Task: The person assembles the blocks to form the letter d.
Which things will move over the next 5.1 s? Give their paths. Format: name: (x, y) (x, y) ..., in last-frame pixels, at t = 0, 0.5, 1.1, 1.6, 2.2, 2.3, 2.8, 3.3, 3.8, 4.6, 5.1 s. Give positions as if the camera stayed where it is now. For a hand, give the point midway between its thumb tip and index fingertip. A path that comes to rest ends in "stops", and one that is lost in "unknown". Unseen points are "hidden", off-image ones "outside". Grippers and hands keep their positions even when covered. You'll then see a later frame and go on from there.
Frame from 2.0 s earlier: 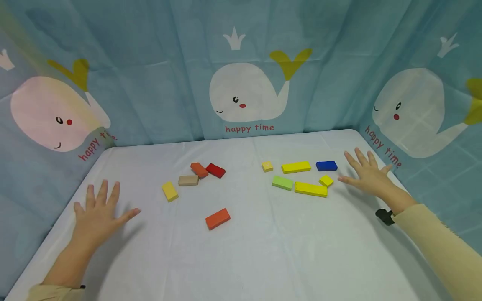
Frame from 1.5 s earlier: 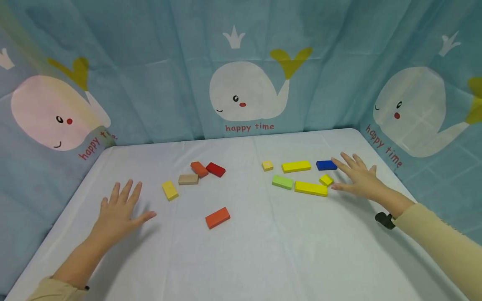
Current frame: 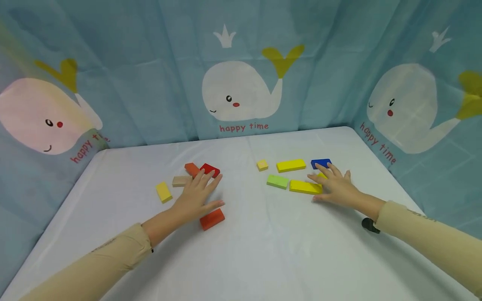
long yellow block: (291, 166) (291, 166) (291, 166) (292, 165) (291, 165) (290, 164) (276, 168) (260, 178) (253, 180) (251, 182) (249, 183)
left hand: (216, 190) (245, 173) (277, 167) (286, 168) (283, 168) (280, 167) (264, 173) (249, 183) (242, 186) (239, 187) (238, 188)

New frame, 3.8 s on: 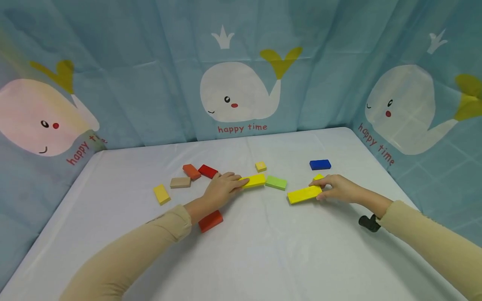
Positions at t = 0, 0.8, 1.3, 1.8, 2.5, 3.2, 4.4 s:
long yellow block: (252, 181) (249, 183) (248, 184) (248, 193) (250, 196) (251, 207) (251, 217)
left hand: (240, 187) (237, 188) (236, 190) (243, 210) (246, 204) (249, 216) (248, 227)

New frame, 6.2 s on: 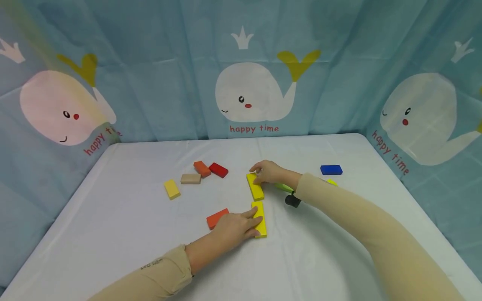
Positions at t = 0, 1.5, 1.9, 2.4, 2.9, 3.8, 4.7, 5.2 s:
light green block: (285, 188) (285, 188) (285, 188) (285, 188) (285, 188) (288, 181) (262, 160) (254, 165)
left hand: (257, 230) (256, 231) (254, 233) (256, 220) stops
right hand: (246, 178) (249, 187) (249, 189) (274, 174) (287, 188) (288, 182) (262, 153) (251, 158)

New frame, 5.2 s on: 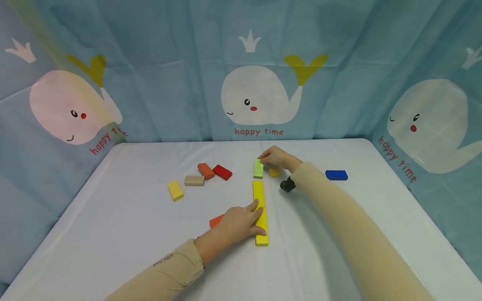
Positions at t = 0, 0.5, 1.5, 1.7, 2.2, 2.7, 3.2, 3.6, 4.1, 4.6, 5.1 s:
blue block: (337, 175) (337, 175) (337, 175) (337, 175) (337, 175) (337, 175) (337, 175) (337, 174) (338, 175) (333, 165) (314, 158)
right hand: (255, 161) (254, 167) (253, 172) (252, 172) (250, 170) (289, 157) (328, 164) (336, 173) (338, 175) (334, 162) (314, 149)

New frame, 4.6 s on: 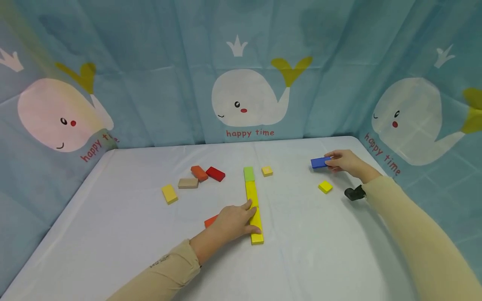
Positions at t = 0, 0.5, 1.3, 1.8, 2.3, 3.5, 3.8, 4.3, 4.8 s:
blue block: (322, 162) (303, 156) (270, 152) (254, 158) (250, 158) stops
left hand: (254, 224) (254, 223) (253, 224) (254, 224) (254, 224) (254, 224) (254, 224) (253, 225) (231, 211)
right hand: (323, 160) (303, 148) (271, 147) (252, 151) (247, 156) (243, 160) (243, 156) (250, 162) (249, 205)

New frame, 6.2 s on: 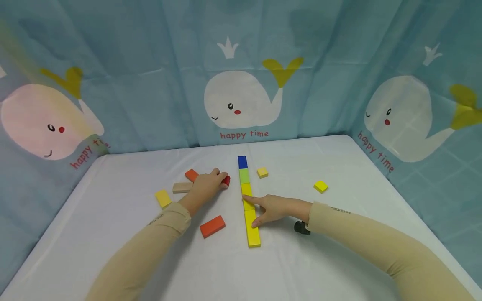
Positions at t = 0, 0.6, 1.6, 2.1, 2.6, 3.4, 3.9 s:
orange block: (212, 227) (212, 227) (212, 227) (212, 227) (213, 226) (209, 204) (212, 191)
left hand: (221, 183) (220, 187) (223, 188) (209, 209) (208, 227) (206, 209) (208, 197)

